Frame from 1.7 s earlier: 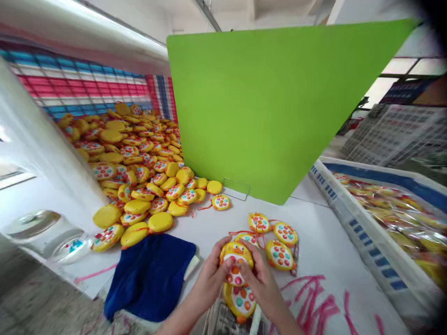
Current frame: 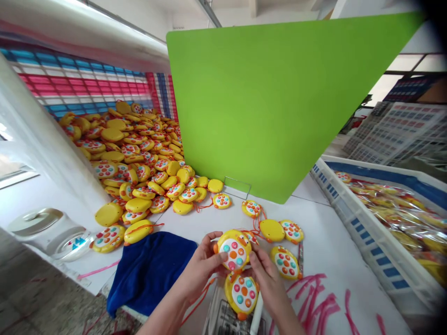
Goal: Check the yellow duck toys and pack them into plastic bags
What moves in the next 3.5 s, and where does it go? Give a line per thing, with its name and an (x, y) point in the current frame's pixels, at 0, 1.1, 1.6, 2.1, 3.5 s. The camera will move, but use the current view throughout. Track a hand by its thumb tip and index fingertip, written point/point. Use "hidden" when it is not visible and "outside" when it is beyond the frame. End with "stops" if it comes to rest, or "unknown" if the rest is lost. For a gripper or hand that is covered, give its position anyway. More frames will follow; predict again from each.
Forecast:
yellow duck toy: (234, 250) (236, 263) (273, 231) (264, 238) (264, 238)
yellow duck toy: (138, 232) (138, 232) (138, 227) (134, 217) (235, 258)
left hand: (229, 253)/(226, 237) (240, 275)/(227, 237) (149, 225)/(135, 216) (151, 211)/(150, 206) (240, 274)/(230, 231)
right hand: (251, 252)/(244, 242) (249, 257)/(244, 241) (276, 250)/(281, 238) (256, 259)/(252, 252) (247, 244)/(239, 234)

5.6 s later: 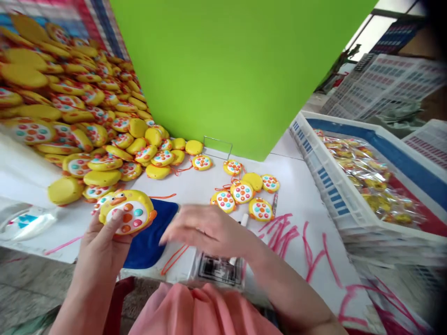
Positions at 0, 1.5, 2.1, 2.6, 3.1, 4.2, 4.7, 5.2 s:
yellow duck toy: (128, 212) (209, 231) (212, 230) (208, 230) (208, 232) (203, 231) (173, 229) (169, 232)
white eraser block: hidden (217, 215) (220, 215) (223, 215) (218, 217) (220, 217) (206, 212) (187, 220)
white marker pen: (244, 221) (244, 221) (244, 221) (244, 221) (244, 221) (244, 221) (244, 221) (234, 246)
left hand: (129, 208)/(121, 199) (215, 231)/(206, 214) (218, 230)/(210, 214) (216, 227)/(206, 216) (216, 232)/(207, 217) (212, 231)/(204, 218) (180, 226)/(171, 214) (175, 229)/(166, 218)
right hand: (182, 228)/(180, 223) (216, 213)/(210, 206) (217, 211)/(213, 204) (225, 207)/(218, 204) (214, 215)/(210, 209) (221, 206)/(212, 205) (201, 216)/(198, 207) (246, 222)/(232, 221)

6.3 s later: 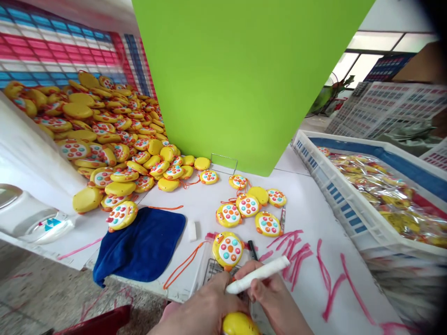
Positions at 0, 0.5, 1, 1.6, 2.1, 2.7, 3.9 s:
yellow duck toy: (240, 326) outside (216, 299) (216, 297) (216, 296) (215, 296) (261, 237)
white marker pen: (260, 274) (273, 282) (272, 294) (260, 298) (258, 298) (262, 299) (283, 264)
left hand: outside/(254, 327) outside (226, 297)/(222, 274) (226, 293)/(220, 276) (227, 293)/(221, 277) (224, 294)/(219, 275) (218, 267)/(224, 259)
right hand: (247, 281)/(239, 281) (266, 256)/(267, 268) (251, 280)/(251, 272) (240, 282)/(240, 285) (236, 283)/(237, 284) (243, 275)/(242, 262) (265, 249)/(258, 255)

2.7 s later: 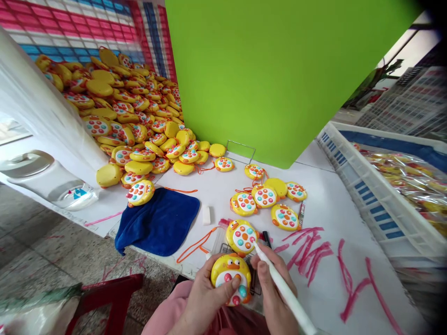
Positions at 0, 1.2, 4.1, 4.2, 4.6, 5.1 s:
yellow duck toy: (231, 279) (283, 228) stops
yellow duck toy: (140, 193) (140, 193) (144, 189) (144, 185) (226, 216) (228, 239)
white marker pen: (284, 289) (325, 259) (273, 222) stops
left hand: (240, 278)/(233, 260) (235, 252)/(240, 245) (151, 193)/(149, 178) (151, 191)/(152, 176) (225, 238)/(219, 206) (239, 261)/(222, 214)
right hand: (260, 263)/(258, 250) (291, 239)/(281, 245) unknown

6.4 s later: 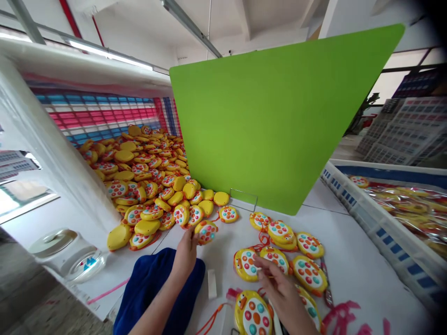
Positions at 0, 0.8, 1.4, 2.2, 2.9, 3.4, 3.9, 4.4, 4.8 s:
yellow duck toy: (205, 232) (258, 294) (286, 260) (302, 260) stops
yellow duck toy: hidden (178, 240) (174, 237) (205, 242) (258, 298) (253, 298) (256, 294) (298, 246) (314, 239)
left hand: (199, 232)/(200, 227) (247, 285)/(240, 252) (203, 242)/(193, 222) (193, 232)/(202, 228) (254, 297)/(246, 260) (249, 291)/(244, 259) (251, 296)/(245, 256) (203, 228)/(196, 214) (192, 233)/(192, 225)
right hand: (259, 271)/(256, 258) (262, 295)/(261, 256) (289, 264)/(303, 249) (301, 271)/(309, 254) (275, 280)/(255, 261) (260, 292)/(256, 263) (266, 282)/(257, 259) (283, 262)/(285, 242) (287, 254)/(286, 242)

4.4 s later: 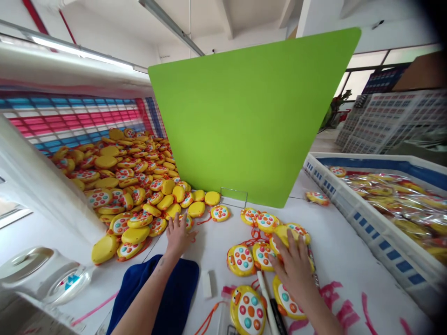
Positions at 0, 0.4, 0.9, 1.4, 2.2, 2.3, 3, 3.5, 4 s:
yellow duck toy: (285, 237) (299, 229) (296, 231) stops
yellow duck toy: (182, 222) (177, 232) (184, 233) (231, 266) (235, 283) (235, 284) (291, 255) stops
yellow duck toy: (135, 234) (135, 234) (135, 234) (135, 234) (135, 234) (135, 234) (130, 250) (211, 263) (233, 286)
left hand: (195, 230)/(188, 217) (184, 236)/(183, 228) (195, 239)/(190, 230) (228, 270)/(222, 247) (231, 281)/(227, 252) (230, 280)/(228, 252) (149, 245)/(137, 231) (198, 248)/(217, 246) (232, 277)/(230, 262)
right hand: (273, 254)/(274, 235) (277, 246)/(276, 234) (235, 263)/(231, 252) (244, 260)/(240, 248) (249, 274)/(241, 256) (247, 274)/(241, 256) (288, 255)/(283, 250) (254, 269)/(247, 259) (259, 277)/(245, 265)

